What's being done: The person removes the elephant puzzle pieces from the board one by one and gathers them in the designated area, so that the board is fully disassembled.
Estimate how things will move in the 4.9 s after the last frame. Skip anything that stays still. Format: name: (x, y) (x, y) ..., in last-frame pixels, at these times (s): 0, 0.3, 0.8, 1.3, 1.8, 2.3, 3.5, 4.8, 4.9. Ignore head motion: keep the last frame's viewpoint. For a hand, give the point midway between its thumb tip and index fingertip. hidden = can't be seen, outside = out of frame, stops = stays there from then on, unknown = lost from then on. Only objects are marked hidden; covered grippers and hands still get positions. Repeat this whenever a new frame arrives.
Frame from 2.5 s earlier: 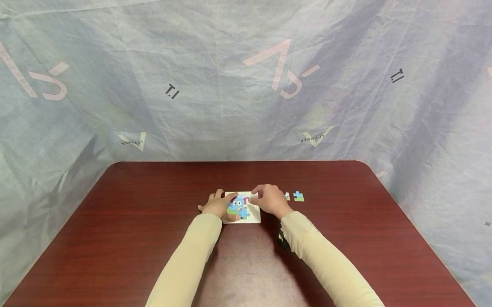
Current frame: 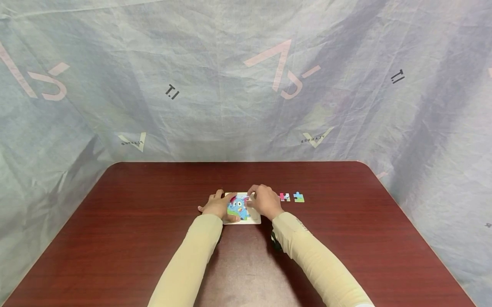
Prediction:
light blue and pink puzzle piece: (242, 198) (242, 198) (242, 198) (243, 198) (243, 199) (242, 200) (248, 198) (268, 205) (269, 206)
right hand: (250, 200) (248, 198) (248, 199) (249, 199) (247, 203) (247, 204) (253, 200) (274, 207) (274, 208)

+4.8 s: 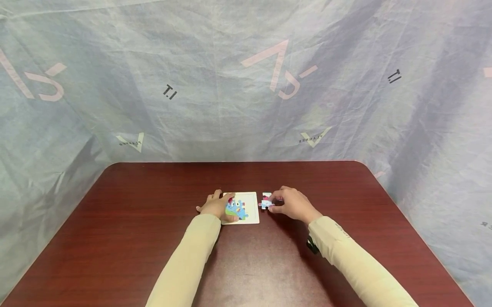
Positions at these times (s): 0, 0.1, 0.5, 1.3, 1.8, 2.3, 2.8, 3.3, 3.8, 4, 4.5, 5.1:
right hand: (272, 207) (272, 208) (275, 212) (275, 212) (275, 208) (266, 206) (255, 206) (246, 208) (243, 206) (243, 207) (243, 207) (245, 204)

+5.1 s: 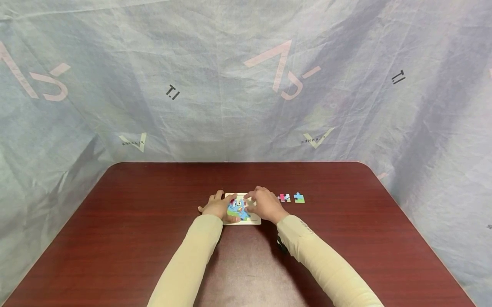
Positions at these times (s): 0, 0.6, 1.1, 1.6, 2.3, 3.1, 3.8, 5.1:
elephant eye puzzle piece: (241, 205) (242, 203) (242, 203) (245, 202) (256, 200) (274, 202) (288, 211) (289, 213)
right hand: (247, 205) (249, 205) (250, 205) (252, 203) (263, 202) (281, 203) (294, 212) (276, 209)

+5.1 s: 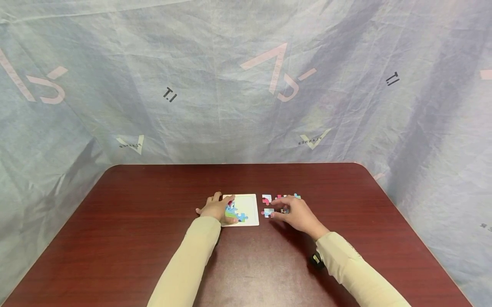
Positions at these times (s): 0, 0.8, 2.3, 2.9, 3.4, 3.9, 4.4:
right hand: (274, 210) (250, 215) (245, 218) stops

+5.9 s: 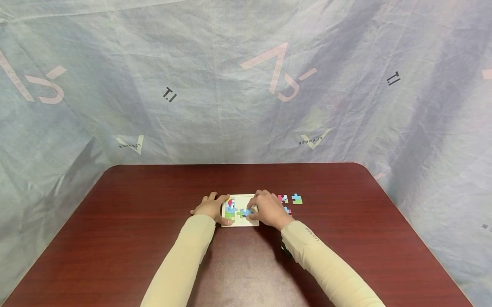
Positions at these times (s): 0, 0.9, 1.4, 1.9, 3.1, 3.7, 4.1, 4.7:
green and blue puzzle piece: (244, 213) (256, 205) (266, 203) (279, 201) (302, 213) stops
right hand: (250, 215) (261, 207) (272, 204) (284, 204) (308, 214) (308, 215) (305, 211) (293, 207)

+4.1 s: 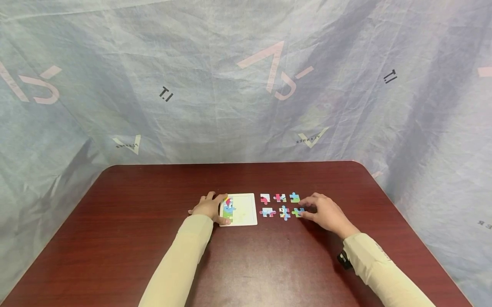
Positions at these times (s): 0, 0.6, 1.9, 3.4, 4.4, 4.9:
right hand: (303, 210) (290, 206) (252, 204) (234, 205) (235, 205) (239, 202)

